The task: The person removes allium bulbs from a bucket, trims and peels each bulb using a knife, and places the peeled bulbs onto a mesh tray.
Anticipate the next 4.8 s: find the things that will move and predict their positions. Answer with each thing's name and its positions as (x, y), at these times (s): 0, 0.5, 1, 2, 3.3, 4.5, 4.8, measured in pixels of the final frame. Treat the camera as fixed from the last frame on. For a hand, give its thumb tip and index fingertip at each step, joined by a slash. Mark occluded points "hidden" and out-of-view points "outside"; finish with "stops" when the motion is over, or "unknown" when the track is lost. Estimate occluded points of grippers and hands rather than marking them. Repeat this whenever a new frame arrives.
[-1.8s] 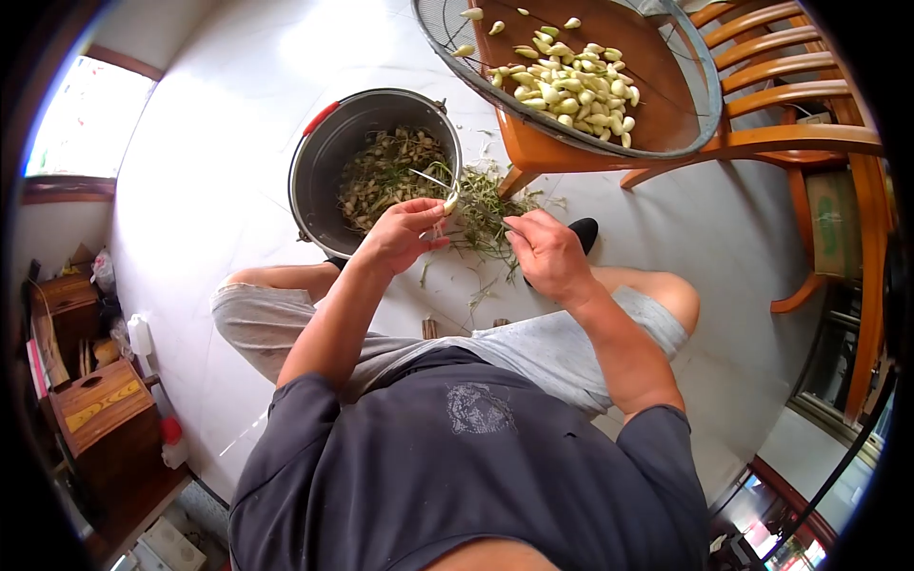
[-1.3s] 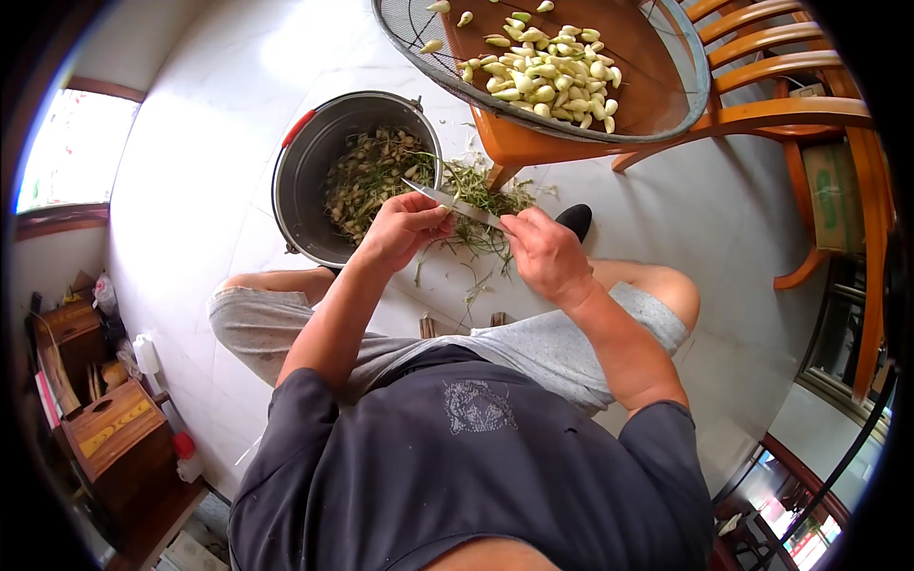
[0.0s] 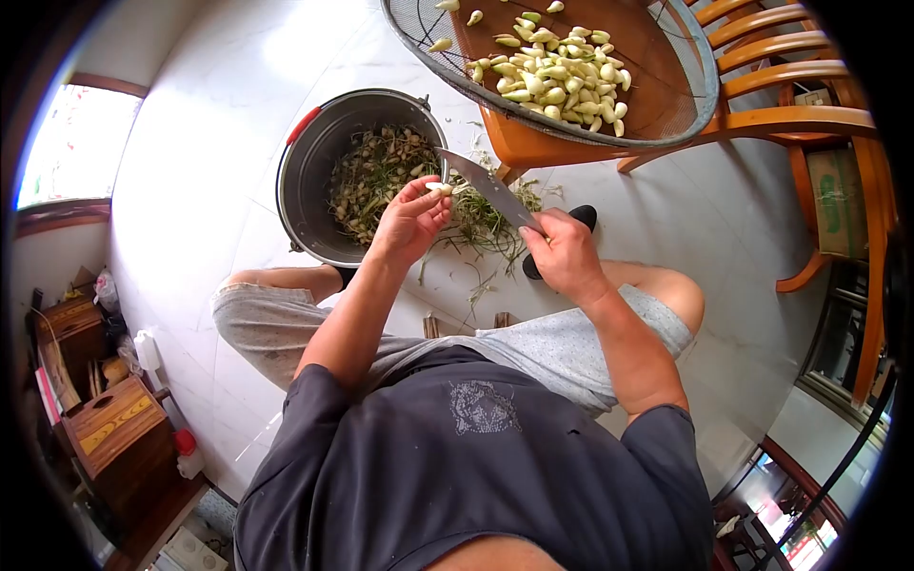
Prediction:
kitchen knife: (497, 194) (487, 203) (479, 214) (506, 205) (482, 209) (461, 219) (463, 218)
small white allium bulb: (440, 188) (458, 191) (460, 179) (466, 148) hidden hidden hidden
left hand: (435, 187)/(436, 181) (447, 192)/(449, 192) (458, 199)/(458, 194) (449, 138)/(475, 143) (366, 209)/(364, 208) (444, 212)/(450, 220) (444, 213)/(448, 222)
right hand: (525, 230)/(527, 222) (519, 235)/(516, 222) (525, 237)/(518, 218) (534, 233)/(534, 227) (516, 234)/(515, 230) (510, 239)/(504, 223) (511, 239)/(505, 223)

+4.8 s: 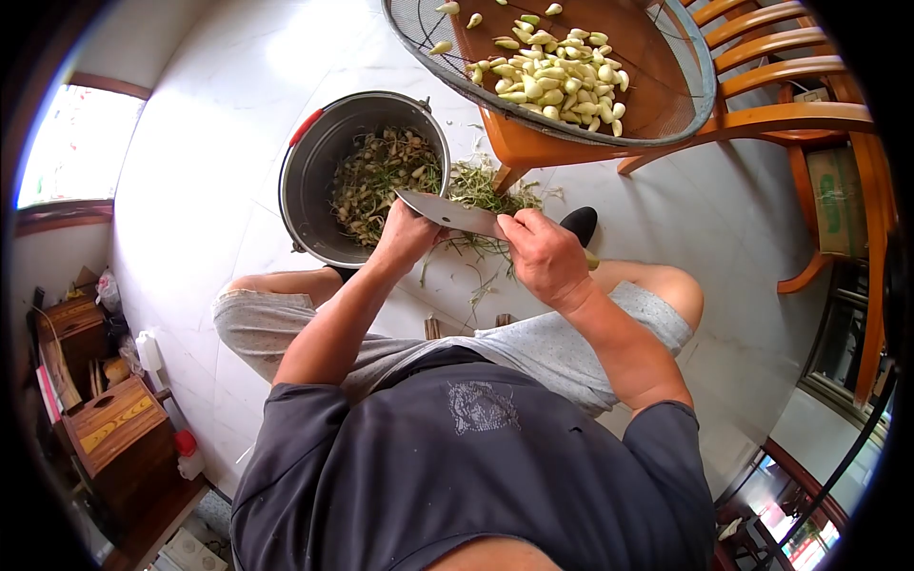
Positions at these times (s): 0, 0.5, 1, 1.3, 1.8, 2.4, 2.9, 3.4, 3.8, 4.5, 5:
kitchen knife: (463, 217) (496, 212) (498, 194) (500, 190) (503, 189) (487, 208) (485, 214) (516, 213) (520, 212) (506, 201) (500, 205)
small white allium bulb: hidden (451, 202) (456, 198) (456, 190) (448, 190) (462, 197) (469, 173) (480, 140) hidden hidden hidden
left hand: (445, 212)/(448, 222) (452, 208)/(456, 207) (456, 204)/(457, 195) (455, 197)/(461, 183) (451, 191)/(443, 190) (463, 199)/(450, 204) (462, 198)/(451, 203) (479, 141)/(470, 143) (518, 121)/(519, 120) (382, 207)/(382, 207) (388, 210)/(382, 201)
right hand: (510, 237)/(504, 222) (530, 237)/(527, 228) (530, 229)/(528, 220) (533, 229)/(529, 216) (534, 229)/(529, 215) (525, 237)/(521, 225) (529, 242)/(524, 229) (548, 242)/(552, 245) (547, 241)/(553, 242) (534, 228)/(543, 229) (530, 231)/(533, 227)

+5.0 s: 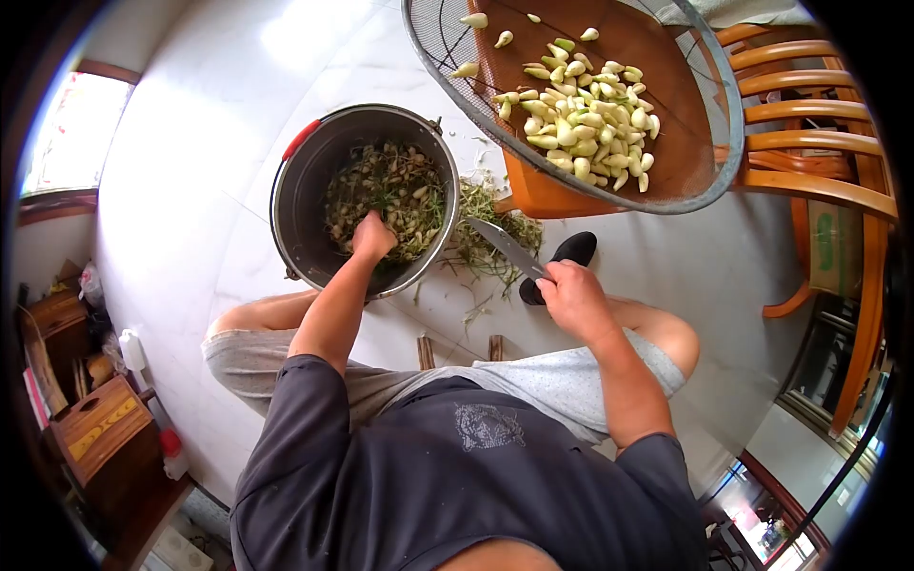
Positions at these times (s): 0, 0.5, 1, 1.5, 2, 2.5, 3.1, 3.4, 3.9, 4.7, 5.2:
kitchen knife: (513, 251) (504, 252) (503, 266) (503, 277) (500, 277) (510, 260) (496, 271) (500, 283) (502, 276) (536, 242) (518, 262)
small white allium bulb: hidden (393, 225) (473, 253) (475, 254) (477, 255) (479, 256) hidden hidden hidden (448, 239) (468, 247)
left hand: (386, 232)/(379, 220) (398, 236)/(397, 218) (469, 259)/(472, 249) (477, 268)/(471, 247) (471, 267)/(467, 247) (471, 266)/(466, 258) (466, 260)/(474, 240) (480, 265)/(483, 250) (476, 265)/(482, 255) (451, 244)/(443, 229) (476, 255)/(466, 240)
right hand: (543, 283)/(545, 276) (536, 287)/(535, 276) (540, 299)/(535, 284) (547, 305)/(541, 291) (546, 306)/(540, 290) (547, 303)/(545, 296) (551, 305)/(548, 285) (551, 313)/(547, 290) (551, 306)/(547, 284) (560, 285)/(562, 278) (545, 297)/(542, 283)

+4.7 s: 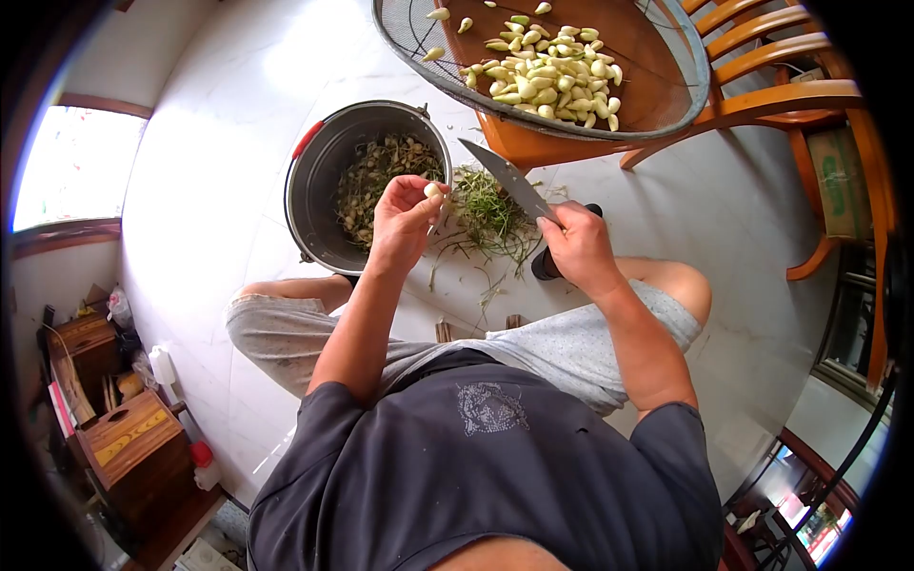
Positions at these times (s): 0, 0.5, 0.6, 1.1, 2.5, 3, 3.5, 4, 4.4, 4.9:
kitchen knife: (514, 184) (501, 206) (497, 205) (522, 221) (493, 228) (500, 227) (489, 221) (485, 225) (486, 224) (494, 215)
small white allium bulb: (433, 191) (453, 198) (457, 201) (449, 194) hidden hidden hidden hidden hidden hidden
small allium bulb with thin stem: hidden hidden hidden hidden hidden hidden hidden hidden (415, 186) (374, 183)
left hand: (435, 195)/(428, 183) (461, 204)/(450, 192) (464, 205)/(454, 194) (454, 197)/(449, 185) (524, 90)/(531, 89) (522, 29)/(526, 11) (370, 205)/(366, 203) (409, 198)/(401, 205) (418, 188)/(412, 192) (375, 176)/(372, 182)
right hand: (543, 221)/(546, 216) (531, 236)/(528, 225) (531, 237)/(526, 225) (552, 248)/(554, 249) (528, 249)/(534, 252) (536, 250)/(541, 251) (525, 241)/(527, 239) (515, 242)/(520, 241) (520, 245)/(525, 243) (529, 240)/(535, 238)

